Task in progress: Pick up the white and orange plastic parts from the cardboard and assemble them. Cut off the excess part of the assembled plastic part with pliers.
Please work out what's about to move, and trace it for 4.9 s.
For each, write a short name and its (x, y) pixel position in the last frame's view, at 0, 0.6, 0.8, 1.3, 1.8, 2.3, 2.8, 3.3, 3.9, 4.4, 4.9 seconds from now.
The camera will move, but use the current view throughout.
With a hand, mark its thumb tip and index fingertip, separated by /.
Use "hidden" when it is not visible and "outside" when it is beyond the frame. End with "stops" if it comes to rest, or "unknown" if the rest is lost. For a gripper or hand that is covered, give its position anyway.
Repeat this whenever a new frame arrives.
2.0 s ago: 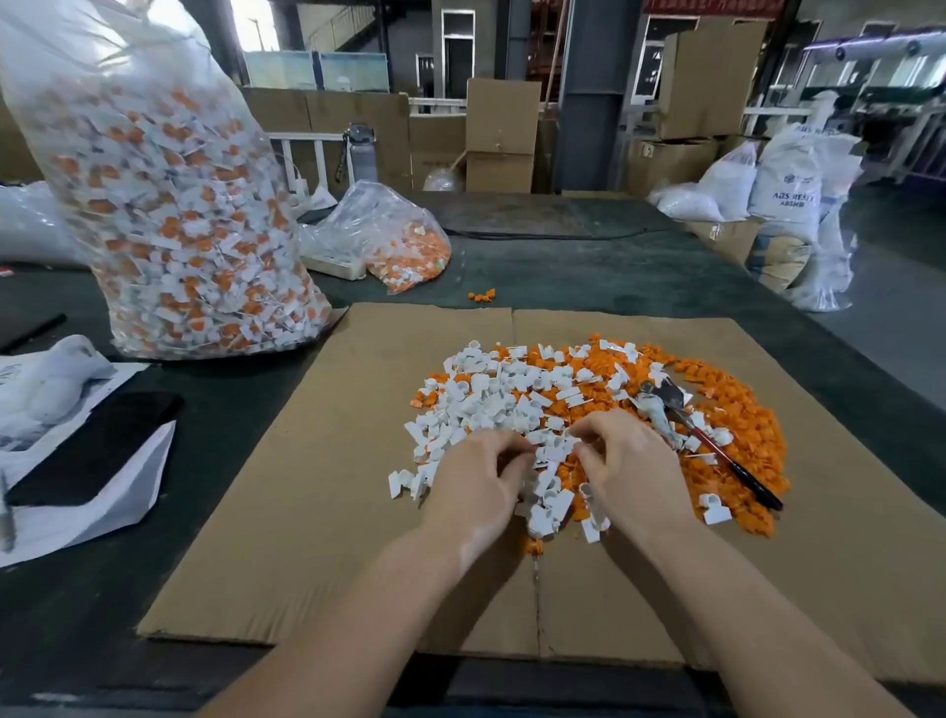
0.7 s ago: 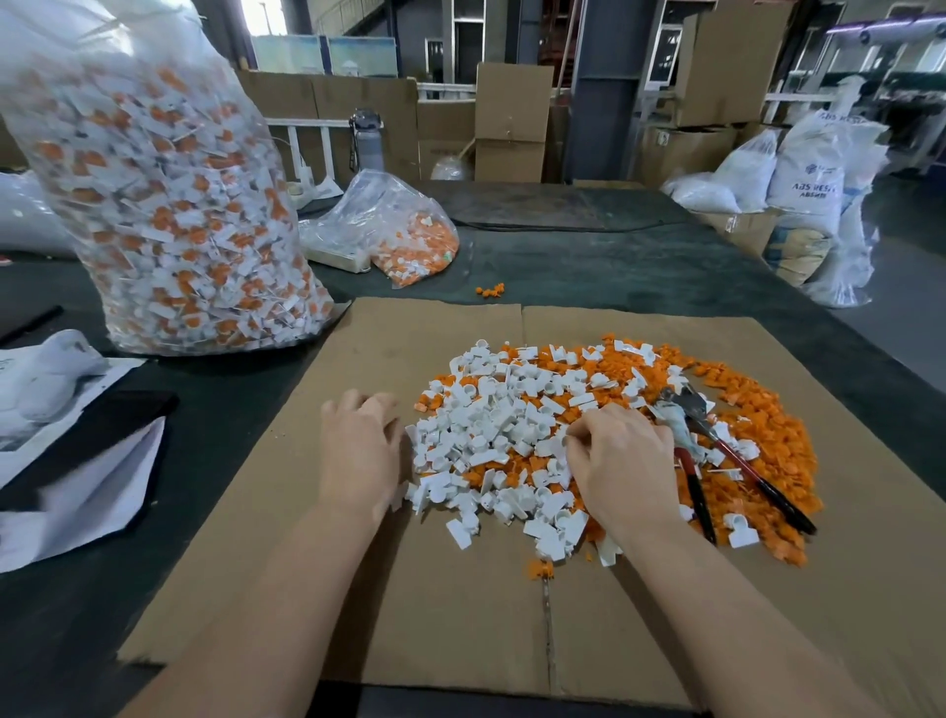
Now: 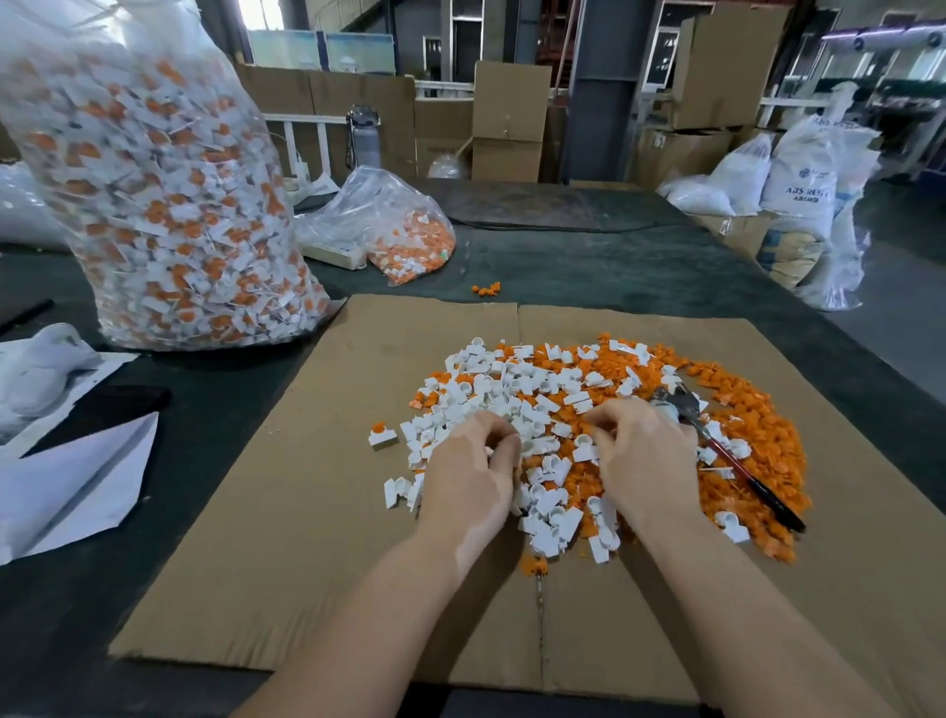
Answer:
red and black handled pliers: (709, 447) (709, 447) (709, 447) (709, 447) (709, 447) (709, 447) (709, 447) (709, 447) (699, 442) (702, 445) (629, 438)
white plastic clip: hidden hidden hidden hidden (525, 444) (541, 441) (529, 452) (524, 453) (529, 446) (526, 442) (530, 389)
small orange plastic insert: hidden hidden hidden hidden (543, 441) (549, 439) (538, 455) (537, 457) (540, 451) (538, 448) (543, 392)
left hand: (511, 430)/(522, 440) (531, 430)/(537, 437) (527, 429)/(533, 436) (519, 426)/(527, 433) (525, 431)/(534, 436) (539, 434)/(547, 442) (518, 441)/(531, 442) (529, 457)/(529, 452) (532, 449)/(532, 446) (530, 442)/(531, 441) (539, 394)/(535, 393)
right hand: (597, 412)/(585, 407) (593, 416)/(580, 408) (583, 411)/(574, 405) (562, 427)/(569, 426) (550, 435)/(547, 433) (549, 435)/(549, 440) (540, 456)/(528, 424) (539, 458)/(529, 433) (671, 460)/(713, 444) (678, 446)/(721, 452) (618, 429)/(603, 448)

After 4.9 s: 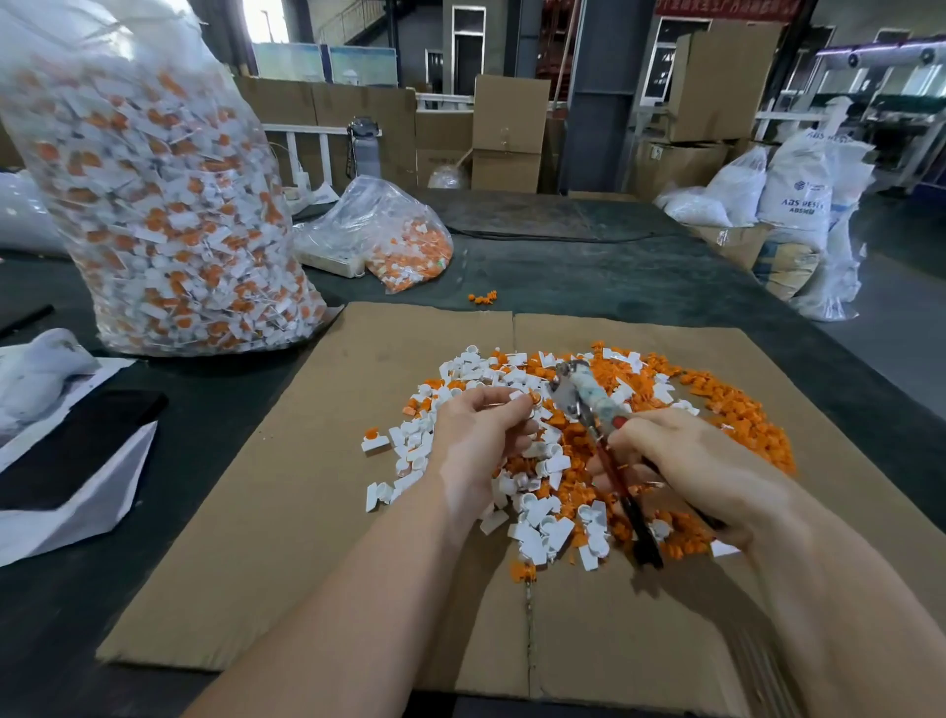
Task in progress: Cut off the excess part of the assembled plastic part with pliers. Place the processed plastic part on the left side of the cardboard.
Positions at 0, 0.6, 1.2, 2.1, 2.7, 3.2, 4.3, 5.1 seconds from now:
red and black handled pliers: (615, 444) (592, 475) (591, 474) (674, 457) (681, 462) stops
white plastic clip: hidden hidden hidden hidden hidden hidden (534, 483) (527, 447)
left hand: (529, 401)/(525, 400) (518, 409)/(514, 408) (515, 417)/(512, 418) (382, 418)/(377, 395) (552, 472)/(548, 459) (581, 524)/(560, 443) (535, 479)/(536, 476) (531, 453)/(535, 433)
right hand: (606, 436)/(591, 455) (585, 477)/(568, 487) (571, 468)/(592, 477) (629, 454)/(678, 444) (580, 455)/(581, 451) (597, 448)/(598, 452) (590, 456)/(586, 463) (555, 447)/(552, 447)

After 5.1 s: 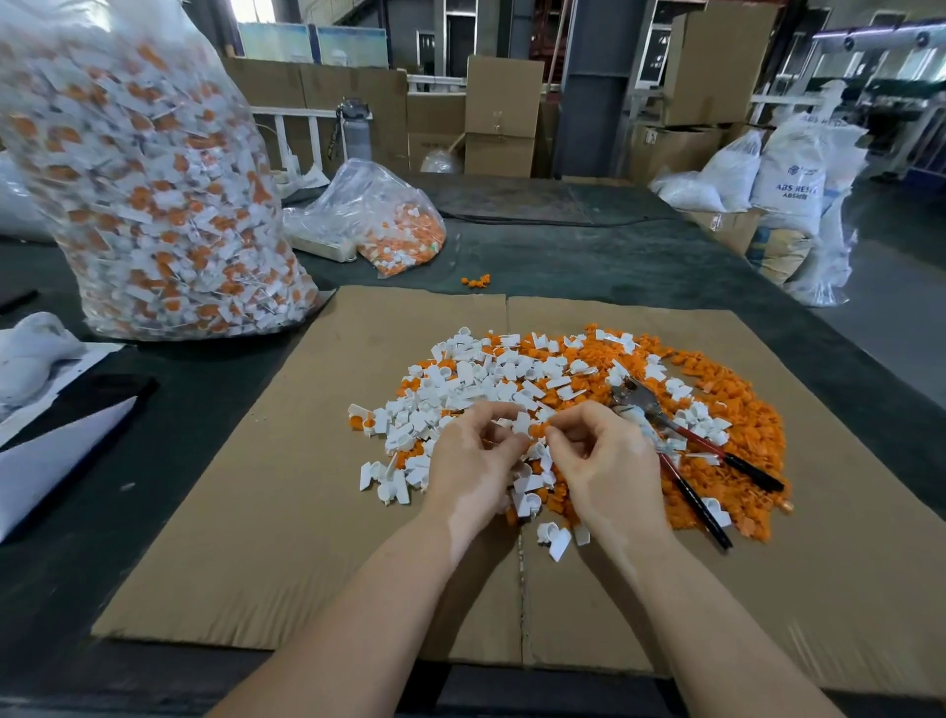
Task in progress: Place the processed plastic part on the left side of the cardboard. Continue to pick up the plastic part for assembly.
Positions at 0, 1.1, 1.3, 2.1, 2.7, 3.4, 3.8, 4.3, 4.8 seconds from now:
red and black handled pliers: (670, 440) (670, 440) (670, 440) (666, 437) (591, 462) (584, 464) (632, 431) (655, 438) (661, 443)
white plastic clip: (520, 425) (523, 440) (522, 439) (527, 431) (507, 398) (503, 398) (397, 388) (351, 403) (344, 403)
small orange plastic insert: (538, 429) (533, 445) (533, 446) (539, 435) (517, 402) (512, 402) hidden hidden hidden
left hand: (524, 431)/(528, 411) (524, 449)/(536, 428) (524, 442)/(533, 429) (533, 434)/(530, 421) (504, 403)/(502, 396) (502, 402)/(503, 397) (387, 374)/(394, 367) (360, 396)/(354, 378) (568, 500)/(546, 487)
right hand: (548, 424)/(545, 424) (535, 448)/(524, 418) (534, 447)/(524, 419) (654, 447)/(694, 444) (568, 451)/(576, 499) (552, 449)/(578, 475) (597, 435)/(635, 418) (620, 440)/(670, 416) (574, 470)/(569, 466)

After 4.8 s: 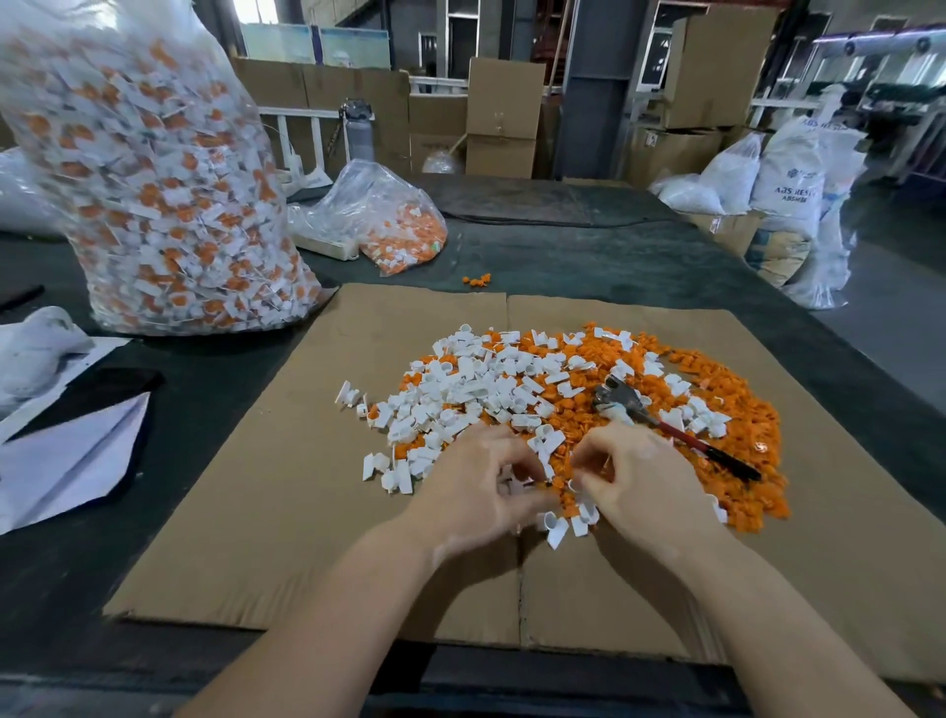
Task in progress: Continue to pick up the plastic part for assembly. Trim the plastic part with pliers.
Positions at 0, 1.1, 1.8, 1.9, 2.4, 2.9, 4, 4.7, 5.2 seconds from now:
white plastic clip: hidden (541, 470) (538, 447) (540, 442) (533, 444) (535, 447) (538, 447) (533, 441) (530, 417)
small orange plastic insert: hidden hidden hidden hidden (547, 449) (543, 451) (541, 454) (540, 449) (540, 424)
left hand: (565, 489)/(544, 477) (549, 464)/(550, 437) (549, 451)/(543, 446) (537, 452)/(538, 441) (525, 436)/(529, 443) (524, 437)/(525, 447) (525, 440)/(533, 443) (537, 444)/(531, 439) (533, 415)/(530, 416)
right hand: (571, 461)/(567, 458) (551, 458)/(556, 451) (560, 457)/(552, 437) (561, 453)/(558, 435) (553, 451)/(562, 456) (547, 455)/(556, 465) (542, 460)/(546, 444) (552, 454)/(562, 419) (633, 449)/(665, 430)

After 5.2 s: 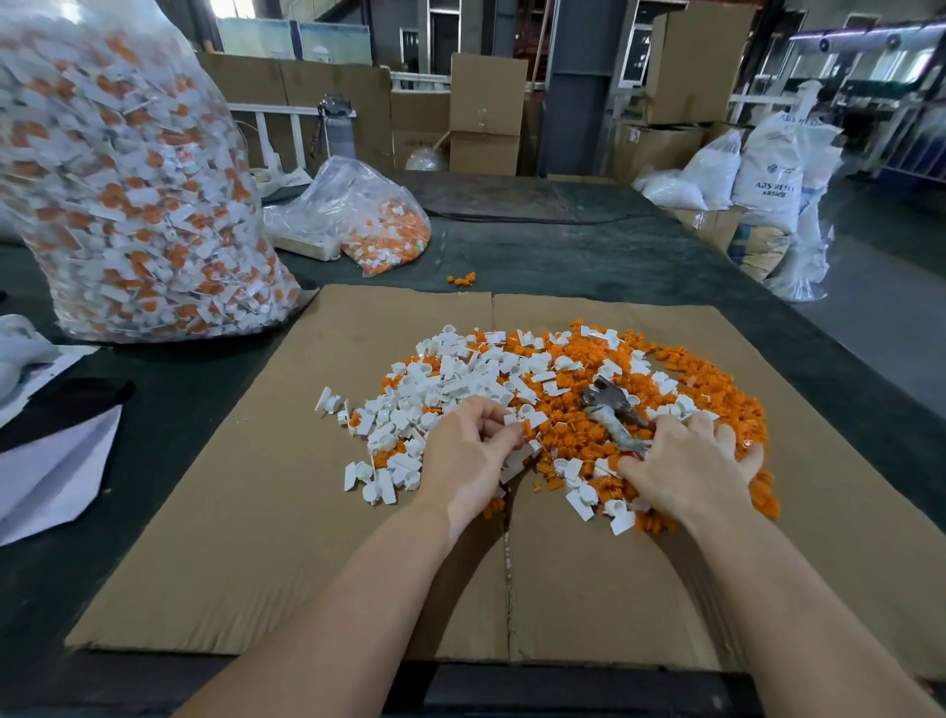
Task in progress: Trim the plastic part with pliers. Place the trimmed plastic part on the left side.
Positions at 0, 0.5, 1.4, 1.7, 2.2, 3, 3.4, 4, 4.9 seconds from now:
red and black handled pliers: (641, 435) (587, 423) (580, 444) (580, 447) (587, 432) (636, 432) (641, 438) stops
white plastic clip: (516, 420) (501, 386) (502, 392) (502, 393) (436, 377) (381, 381) (503, 416) (388, 393) (342, 408)
small orange plastic insert: (526, 428) (513, 389) (511, 390) hidden hidden hidden hidden hidden (328, 421)
left hand: (519, 419)/(516, 420) (509, 388)/(506, 394) (508, 396)/(506, 407) (508, 400)/(506, 409) (434, 369)/(440, 373) (373, 372)/(379, 368) (504, 423)/(512, 422) (381, 379)/(394, 375) (475, 468)/(479, 460)
right hand: (621, 450)/(653, 430) (562, 413)/(576, 448) (536, 425)/(559, 460) (537, 430)/(566, 461) (552, 425)/(574, 423) (604, 419)/(638, 405) (510, 441)/(496, 423) (503, 477)/(501, 464) (522, 471)/(509, 462)

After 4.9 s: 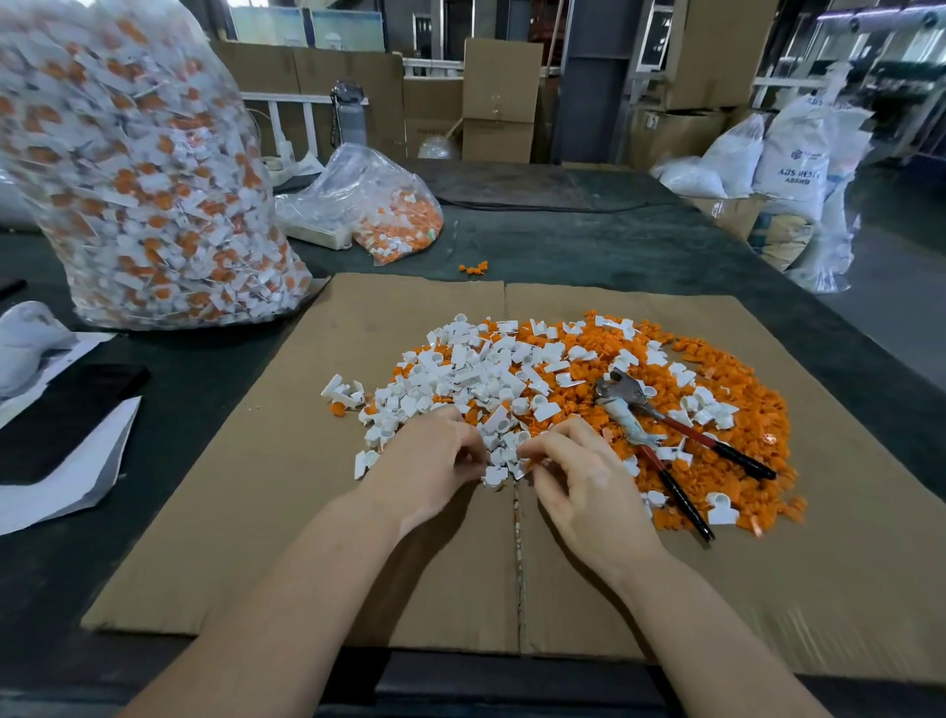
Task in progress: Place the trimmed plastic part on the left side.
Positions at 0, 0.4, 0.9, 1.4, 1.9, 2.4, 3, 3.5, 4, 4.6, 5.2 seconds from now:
left hand: (486, 458)/(491, 451) (480, 455)/(488, 448) (502, 437)/(507, 428) (523, 448)/(530, 442) (539, 434)/(538, 432) (547, 435)/(554, 421) (535, 433)/(532, 426) (550, 443)/(539, 433) (528, 435)/(535, 426) (529, 435)/(532, 412) (528, 425)/(538, 422)
right hand: (534, 462)/(521, 453) (550, 452)/(544, 443) (550, 448)/(547, 441) (554, 440)/(548, 431) (561, 430)/(554, 419) (564, 433)/(557, 426) (548, 441)/(545, 438) (556, 437)/(551, 430) (546, 437)/(541, 436) (545, 436)/(548, 442) (547, 440)/(557, 455)

